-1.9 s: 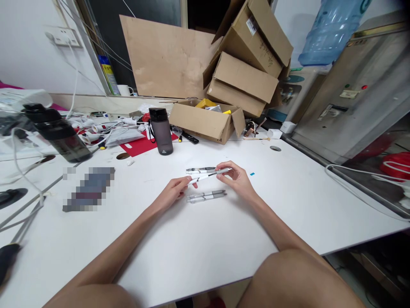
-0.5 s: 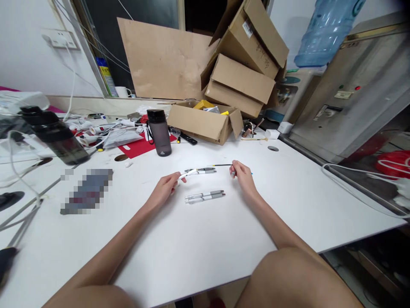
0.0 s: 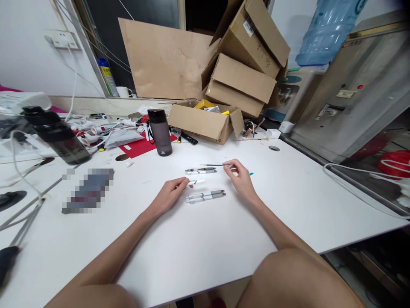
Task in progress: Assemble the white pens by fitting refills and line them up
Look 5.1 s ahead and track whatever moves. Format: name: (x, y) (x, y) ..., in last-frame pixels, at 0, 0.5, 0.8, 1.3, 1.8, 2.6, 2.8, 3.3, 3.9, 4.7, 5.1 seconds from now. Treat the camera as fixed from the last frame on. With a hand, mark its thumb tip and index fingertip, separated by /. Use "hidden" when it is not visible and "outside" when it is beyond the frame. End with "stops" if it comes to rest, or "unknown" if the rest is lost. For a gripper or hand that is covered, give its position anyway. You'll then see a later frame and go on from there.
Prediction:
thin black pen refill: (216, 165) (217, 164) (214, 166) (220, 164) (221, 167) (212, 177) (212, 175) (211, 171) hidden hidden hidden
grey pen grip tip: (233, 169) (233, 171) (233, 172) (232, 173) (235, 175) (226, 176) (224, 176) (226, 168) (217, 178) hidden hidden
left hand: (189, 180)/(192, 189) (191, 182)/(191, 193) (192, 182)/(192, 194) (190, 177)/(194, 188) (186, 172)/(193, 183) (192, 177)/(196, 187) (190, 176)/(194, 186) (189, 175)/(194, 185) (193, 178)/(197, 189) stops
right hand: (225, 165)/(224, 166) (225, 165)/(225, 165) (224, 166)/(223, 165) (232, 159)/(229, 172) (234, 158)/(232, 175) (219, 172)/(221, 184) (224, 168)/(220, 176) (225, 166)/(226, 166) (215, 179)/(214, 178) stops

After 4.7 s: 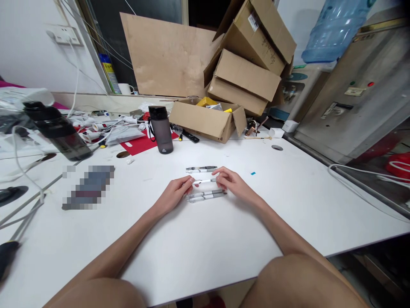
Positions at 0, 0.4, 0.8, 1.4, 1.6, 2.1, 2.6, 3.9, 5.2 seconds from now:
white pen with grey grip: (204, 181) (205, 181) (206, 183) (208, 180) (203, 178) (191, 199) (223, 170) (233, 173) (232, 173)
left hand: (195, 178)/(189, 192) (195, 179)/(189, 192) (196, 179)/(190, 193) (197, 180)/(200, 184) (198, 178)/(200, 176) (205, 186)/(207, 197) (203, 185)/(208, 193) (191, 179)/(195, 185) (191, 181)/(195, 186)
right hand: (217, 177)/(214, 177) (216, 179)/(213, 178) (218, 175)/(213, 180) (218, 173)/(215, 179) (217, 176)/(213, 181) (213, 184)/(206, 178) (239, 156)/(236, 161) (250, 158)/(251, 161) (249, 159)/(252, 159)

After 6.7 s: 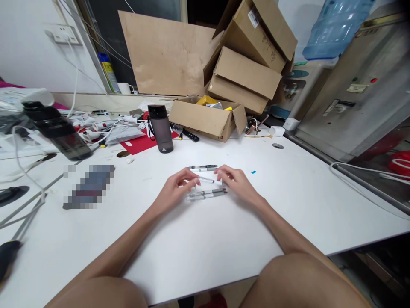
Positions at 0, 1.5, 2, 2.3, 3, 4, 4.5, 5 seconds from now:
white pen with grey grip: (200, 178) (203, 193) stops
white pen with grey grip: (203, 169) (203, 169) (203, 169) (203, 169) (203, 169) (203, 170) (202, 172) (202, 179)
left hand: (198, 179)/(198, 181) (191, 204)/(192, 193) (190, 189)/(192, 193) (190, 191)/(192, 193) (184, 172)/(185, 169) (186, 173)/(187, 170) (189, 175)/(188, 168) (194, 180)/(197, 178)
right hand: (218, 172)/(214, 177) (215, 187)/(214, 192) (215, 188)/(213, 192) (215, 188)/(213, 191) (219, 176)/(216, 170) (220, 177)/(218, 167) (217, 176)/(214, 174) (217, 183)/(214, 184)

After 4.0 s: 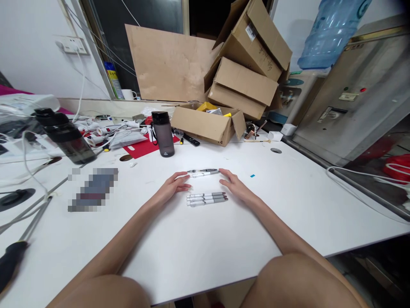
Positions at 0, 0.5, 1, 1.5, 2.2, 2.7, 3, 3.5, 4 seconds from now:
white pen with grey grip: (204, 174) (204, 175) (204, 182) (198, 176) (198, 176) (192, 176) (194, 176) (195, 182) (195, 180)
left hand: (188, 176)/(189, 174) (191, 178)/(190, 172) (196, 183)/(198, 181) (190, 177)/(193, 175) (187, 177)/(192, 184) (183, 175)/(187, 183) (185, 176)/(188, 185) (187, 179)/(189, 188) (188, 177)/(190, 188)
right hand: (221, 180)/(218, 170) (218, 180)/(215, 178) (218, 186)/(215, 187) (214, 182)/(214, 183) (217, 176)/(213, 176) (203, 179)/(201, 177) (203, 179)/(202, 176) (206, 180)/(206, 182) (208, 176)/(207, 175)

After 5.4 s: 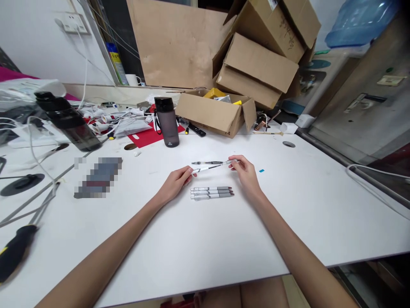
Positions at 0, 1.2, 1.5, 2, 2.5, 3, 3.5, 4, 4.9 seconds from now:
thin black pen refill: (215, 166) (221, 163) (224, 158) (216, 161) (216, 162) (216, 157) (217, 160) (221, 159) (219, 164)
right hand: (232, 161)/(229, 160) (234, 159)/(231, 168) (236, 157)/(233, 165) (228, 162)/(226, 161) (228, 162)/(226, 162) (230, 159)/(227, 165) (232, 157)/(228, 166) (236, 155)/(232, 168) (231, 163)/(228, 164)

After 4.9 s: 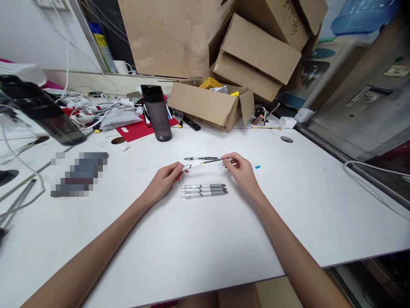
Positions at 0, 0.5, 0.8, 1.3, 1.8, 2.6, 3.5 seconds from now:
white pen with grey grip: (192, 166) (195, 168) (193, 168) (194, 168) (196, 169) (198, 171) (199, 172)
grey pen grip tip: (233, 163) (217, 172) (229, 160) (224, 160) (213, 165) hidden hidden
right hand: (225, 160)/(222, 160) (219, 160)/(212, 170) (230, 161)/(225, 156) (227, 161)/(223, 158) (216, 165)/(211, 163) (216, 166)/(211, 168) (212, 169)/(208, 168)

